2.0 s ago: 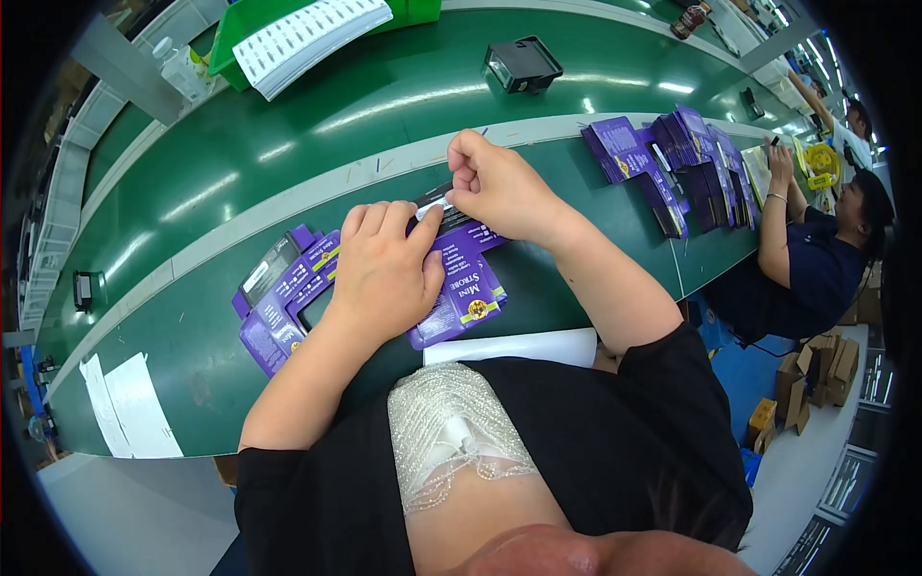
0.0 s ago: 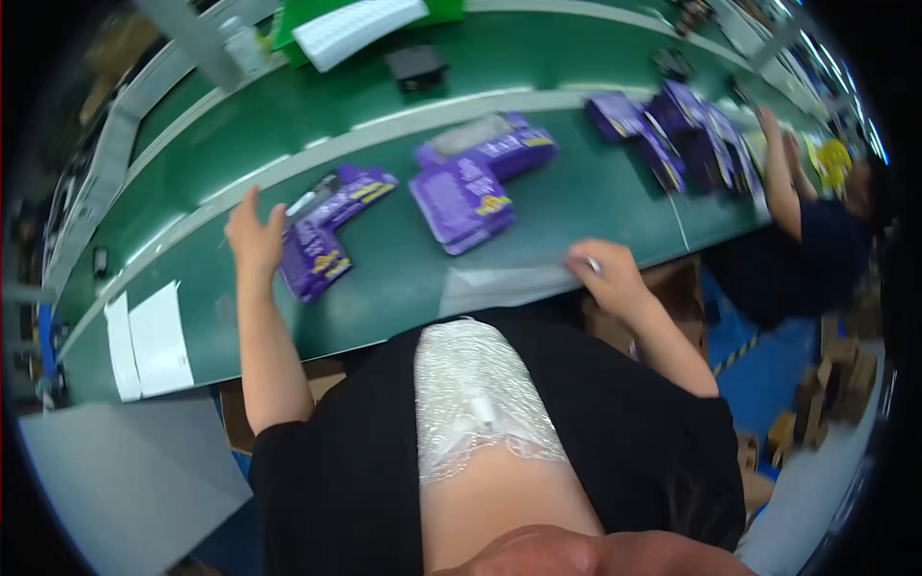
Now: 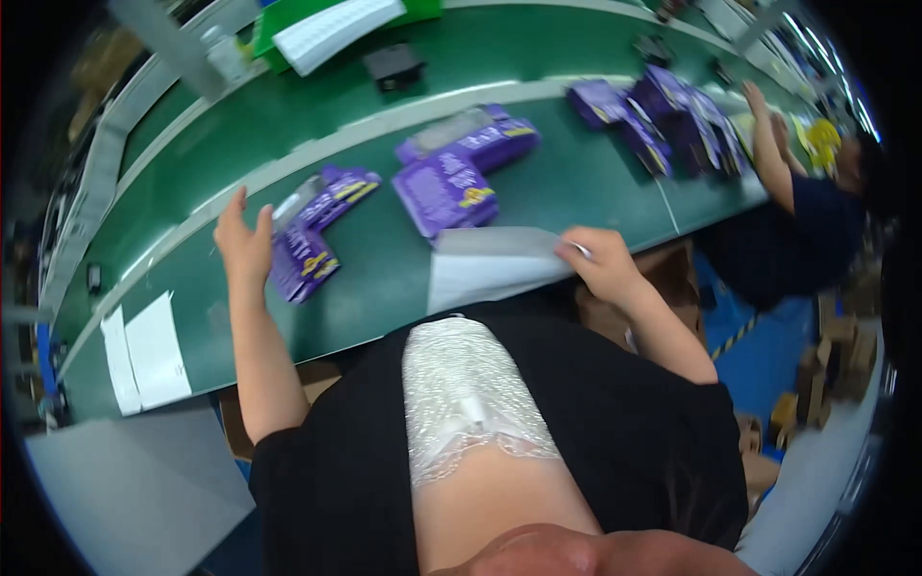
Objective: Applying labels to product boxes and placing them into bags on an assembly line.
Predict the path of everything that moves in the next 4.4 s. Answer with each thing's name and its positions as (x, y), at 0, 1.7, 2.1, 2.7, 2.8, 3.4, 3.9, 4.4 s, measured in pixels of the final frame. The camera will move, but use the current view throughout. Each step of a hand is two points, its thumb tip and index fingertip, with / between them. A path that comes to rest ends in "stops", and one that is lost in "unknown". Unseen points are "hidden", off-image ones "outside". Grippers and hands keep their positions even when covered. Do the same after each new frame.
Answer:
empty white label backing sheet: (497, 266) (607, 320) hidden hidden hidden hidden hidden hidden
small stack of flat purple boxes: (300, 239) (300, 239) (300, 239) (320, 216) (319, 215) (304, 223) (276, 229) (276, 229)
left hand: (260, 212)/(248, 193) (583, 351)/(600, 339) (473, 339)/(486, 322) (326, 189)/(294, 143) (332, 183)/(297, 137) (322, 233)/(308, 179) (445, 128)/(410, 99) (394, 50)/(379, 39)
right hand: (559, 260)/(554, 250) (623, 331)/(621, 322) (590, 219)/(575, 207) (564, 350)/(555, 359) (578, 358)/(567, 371) (577, 355)/(567, 362) (603, 235)/(575, 219) (568, 210)/(562, 195)

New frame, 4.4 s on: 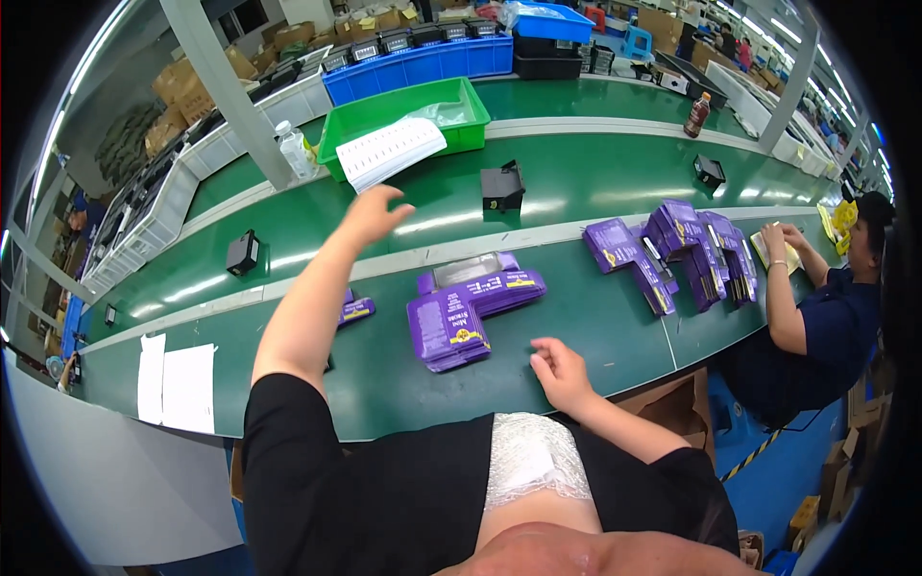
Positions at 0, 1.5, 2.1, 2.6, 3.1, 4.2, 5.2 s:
white sheet of barcode labels: (390, 151) (391, 150) (389, 148) (397, 132) (390, 132) (375, 134) (430, 89)
left hand: (407, 214)/(398, 198) (316, 179)/(318, 169) (324, 175)/(326, 165) (324, 146)/(323, 143) (326, 140)/(327, 143) (306, 155)/(301, 145) (353, 182)/(363, 171)
right hand: (533, 362)/(532, 347) (479, 347)/(478, 337) (488, 344)/(487, 334) (497, 345)/(495, 335) (483, 308)/(480, 297) (324, 150)/(327, 147) outside

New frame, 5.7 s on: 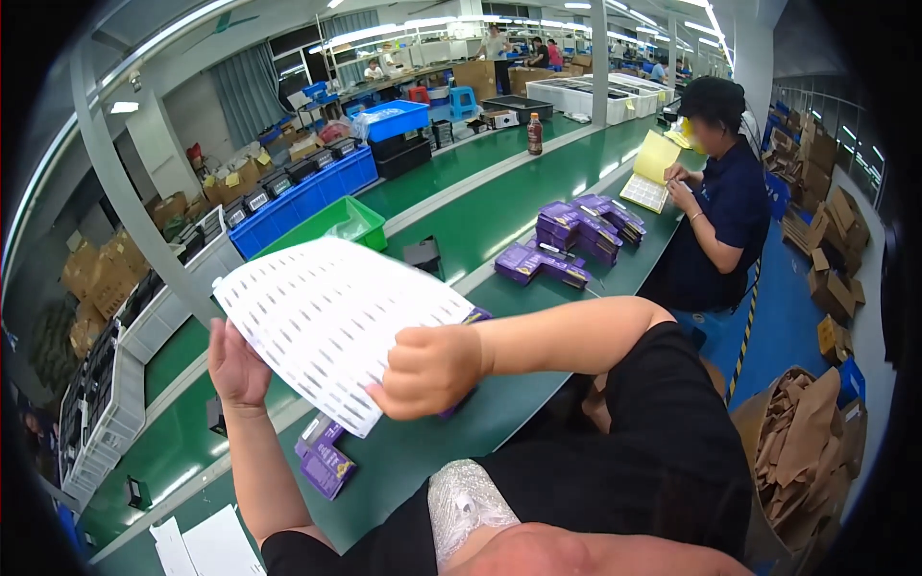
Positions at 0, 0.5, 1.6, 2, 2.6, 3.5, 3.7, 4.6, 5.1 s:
small stack of flat purple boxes: (323, 454) (323, 454) (323, 454) (323, 454) (310, 459) (271, 485) stops
white sheet of barcode labels: (339, 324) (335, 449) (347, 522) (580, 366) (438, 418) (337, 485) (346, 489) (373, 465) (373, 464)
left hand: (237, 319)/(257, 297) (253, 418)/(255, 394) (312, 527)/(294, 501) (332, 470)/(296, 441) (318, 467)/(290, 436) (388, 533)/(379, 526) (390, 533)/(383, 531) (401, 502)/(398, 502) (404, 497)/(395, 482)
right hand: (384, 380)/(375, 382) (422, 502)/(413, 506) (451, 468)/(430, 437) (563, 371)/(582, 337) (464, 426)/(438, 418) (401, 516)/(398, 513) (414, 517)/(413, 513) (424, 484)/(428, 480) (428, 484)/(429, 477)

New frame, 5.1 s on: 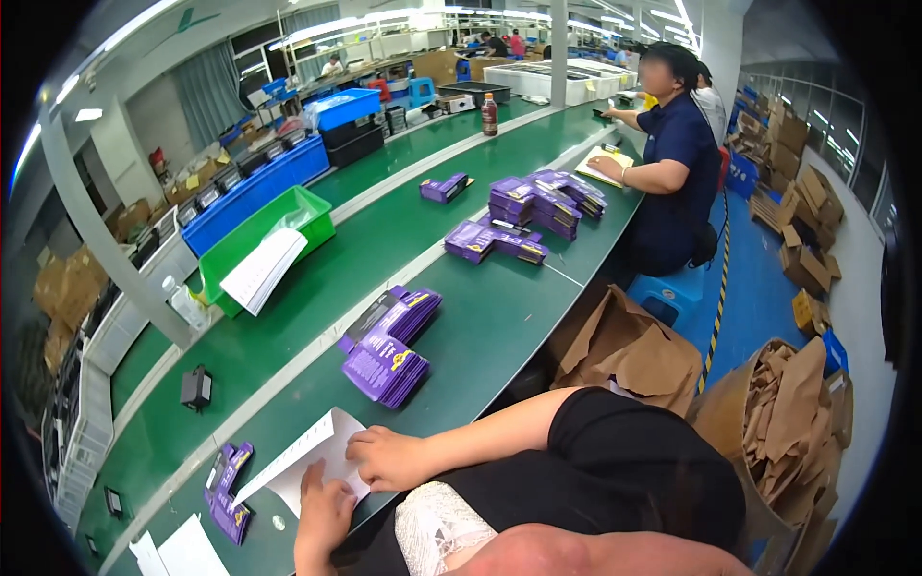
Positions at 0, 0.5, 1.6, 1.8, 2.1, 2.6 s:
thick stack of flat purple boxes: (386, 346) (386, 346) (373, 337) (347, 377) (348, 393) (357, 395)
white sheet of barcode labels: (310, 464) (315, 442) (352, 463) stops
left hand: (350, 500)/(340, 483) (343, 426)/(322, 395) (363, 320)/(364, 318) (334, 355)/(335, 350) (328, 381)/(321, 364) (339, 457)/(348, 421)
right hand: (376, 485)/(376, 477) (372, 448)/(359, 440) (386, 354)/(388, 338) (353, 391)/(357, 375) (372, 410)/(376, 387) (538, 394)/(523, 387)

